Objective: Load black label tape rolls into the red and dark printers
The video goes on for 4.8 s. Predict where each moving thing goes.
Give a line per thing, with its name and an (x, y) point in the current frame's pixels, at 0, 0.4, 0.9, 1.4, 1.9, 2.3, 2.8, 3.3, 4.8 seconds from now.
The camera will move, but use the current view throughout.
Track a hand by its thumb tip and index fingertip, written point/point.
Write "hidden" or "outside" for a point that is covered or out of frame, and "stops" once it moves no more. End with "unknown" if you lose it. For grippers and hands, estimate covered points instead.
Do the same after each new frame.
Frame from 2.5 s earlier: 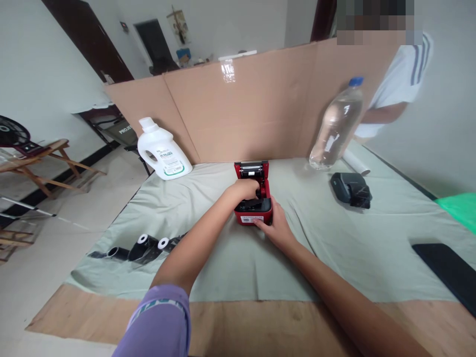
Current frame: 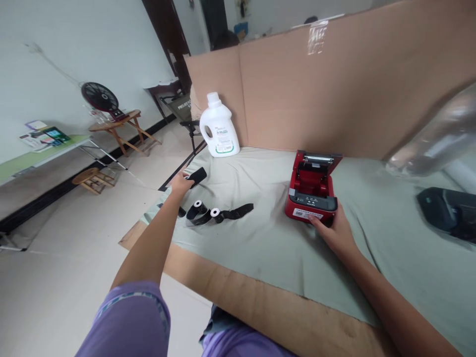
black label tape roll: (216, 215) (216, 215) (216, 215) (218, 216) (272, 201) (315, 177) (309, 187) (311, 184) hidden
left hand: (194, 184)/(191, 177) (193, 188)/(189, 178) (171, 210)/(173, 206) (215, 220)/(222, 213) (285, 215)/(270, 206) (319, 202)/(311, 182) (310, 207)/(315, 206) (312, 204)/(318, 202) (294, 187)/(292, 179)
right hand: (308, 214)/(323, 195) (309, 214)/(321, 197) (309, 214)/(320, 199) (309, 214)/(318, 200) (287, 214)/(281, 204) (318, 180)/(311, 178) (310, 184)/(305, 186) (340, 164)/(338, 174) (332, 193)/(333, 176)

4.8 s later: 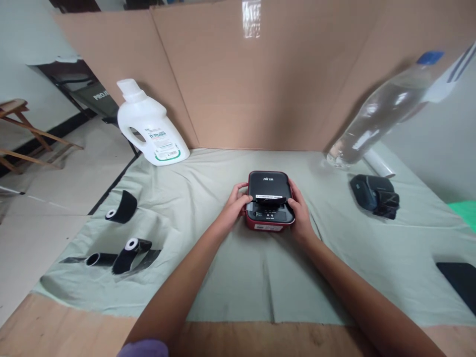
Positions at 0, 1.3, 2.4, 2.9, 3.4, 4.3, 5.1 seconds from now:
red label printer with black lid: (269, 202) (270, 202) (245, 195) (160, 179) stops
small dark label printer: (373, 194) (373, 194) (373, 194) (373, 194) (373, 194) (376, 195) (258, 211)
black label tape roll: (116, 213) (99, 234) (110, 250) stops
left hand: (252, 197)/(249, 186) (108, 229)/(99, 243) (226, 188)/(228, 171) (139, 174)/(145, 162) (112, 156)/(119, 150) (262, 245)/(267, 226) (257, 255)/(261, 254)
right hand: (288, 198)/(287, 178) (292, 200)/(290, 186) (245, 219)/(256, 188) unknown

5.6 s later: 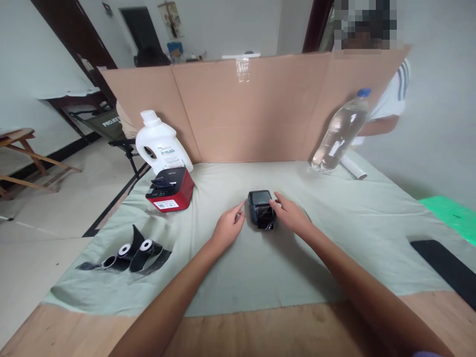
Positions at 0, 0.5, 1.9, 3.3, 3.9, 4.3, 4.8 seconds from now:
left hand: (243, 217)/(248, 206) (247, 217)/(252, 204) (244, 214)/(252, 207) (243, 210)/(251, 190) (250, 193)/(255, 191) (253, 194)/(257, 193) (260, 201)/(262, 200)
right hand: (271, 201)/(272, 194) (271, 216)/(270, 203) (266, 219)/(270, 203) (254, 219)/(273, 192) (255, 221)/(273, 193) (259, 220)/(276, 194) (273, 211)/(278, 197)

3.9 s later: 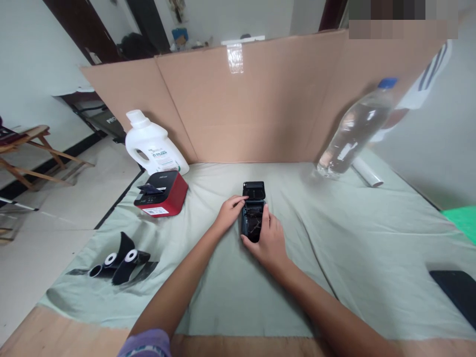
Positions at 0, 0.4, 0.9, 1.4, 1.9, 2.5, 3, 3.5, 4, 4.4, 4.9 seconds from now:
black label tape roll: (113, 261) (113, 261) (113, 261) (113, 261) (113, 261) (113, 261) (110, 260) (108, 233) (223, 212) (237, 208) (252, 208)
black label tape roll: (254, 209) (254, 209) (257, 211) (219, 229) (150, 286) (162, 261) stops
left hand: (243, 200)/(250, 197) (246, 202)/(250, 201) (253, 210)/(255, 209) (214, 232)/(219, 218) (158, 284)/(150, 272) (166, 261)/(156, 253) (99, 265)/(100, 257) (97, 248)/(102, 239) (219, 223)/(221, 217) (229, 237)/(226, 241) (253, 245)/(256, 263)
right hand: (245, 233)/(266, 204) (249, 233)/(269, 205) (265, 224)/(273, 207) (282, 219)/(278, 211) (278, 219)/(275, 211) (275, 219)/(273, 212) (274, 219)/(272, 213) (262, 227)/(262, 221) (224, 223)/(218, 216) (238, 207)/(235, 203) (258, 202)/(252, 199)

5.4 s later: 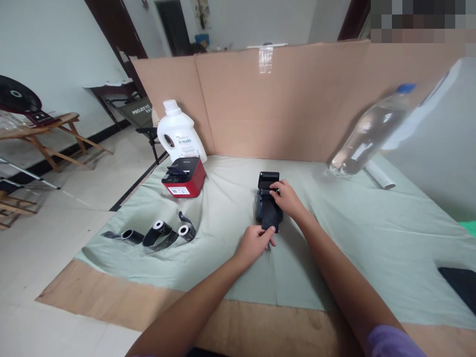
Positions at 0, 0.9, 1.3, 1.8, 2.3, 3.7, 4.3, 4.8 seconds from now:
red label printer with black lid: (184, 178) (184, 178) (184, 178) (184, 178) (184, 178) (184, 178) (184, 178) (225, 168)
small dark label printer: (269, 206) (269, 208) (269, 208) (269, 207) (270, 209) (371, 206) stops
black label tape roll: (269, 196) (271, 206) hidden hidden hidden hidden hidden hidden
left hand: (275, 227)/(275, 245) (282, 232)/(290, 247) (265, 213)/(263, 228) (263, 200)/(258, 189) (266, 201)/(257, 192) (324, 191)/(313, 179) (170, 178)/(171, 183) (211, 173)/(213, 180)
right hand: (271, 192)/(267, 190) (274, 197)/(272, 194) (277, 200)/(275, 191) (276, 201)/(274, 192) (283, 222)/(279, 200) (405, 222)/(400, 200) (181, 201)/(196, 171) (228, 189)/(240, 163)

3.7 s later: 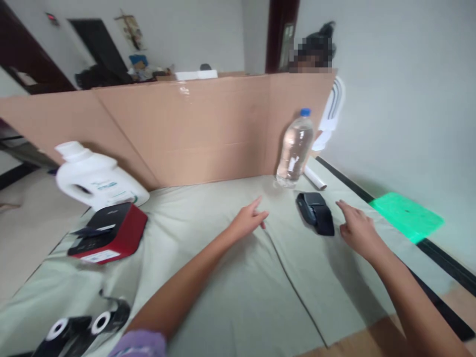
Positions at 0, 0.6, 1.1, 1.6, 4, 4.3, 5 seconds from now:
red label printer with black lid: (110, 233) (108, 236) (154, 216) (217, 242) (209, 247) (214, 245) (215, 247)
left hand: (265, 212)/(257, 198) (80, 245)/(85, 250) (130, 231)/(140, 234) (198, 252)/(207, 254) outside (196, 249)/(188, 252) (200, 250)/(193, 251)
right hand: (335, 221)/(327, 201) (101, 274)/(122, 223) (157, 245)/(168, 207) (225, 268)/(233, 234) outside/(272, 340) (238, 233)/(237, 214) (236, 237)/(236, 215)

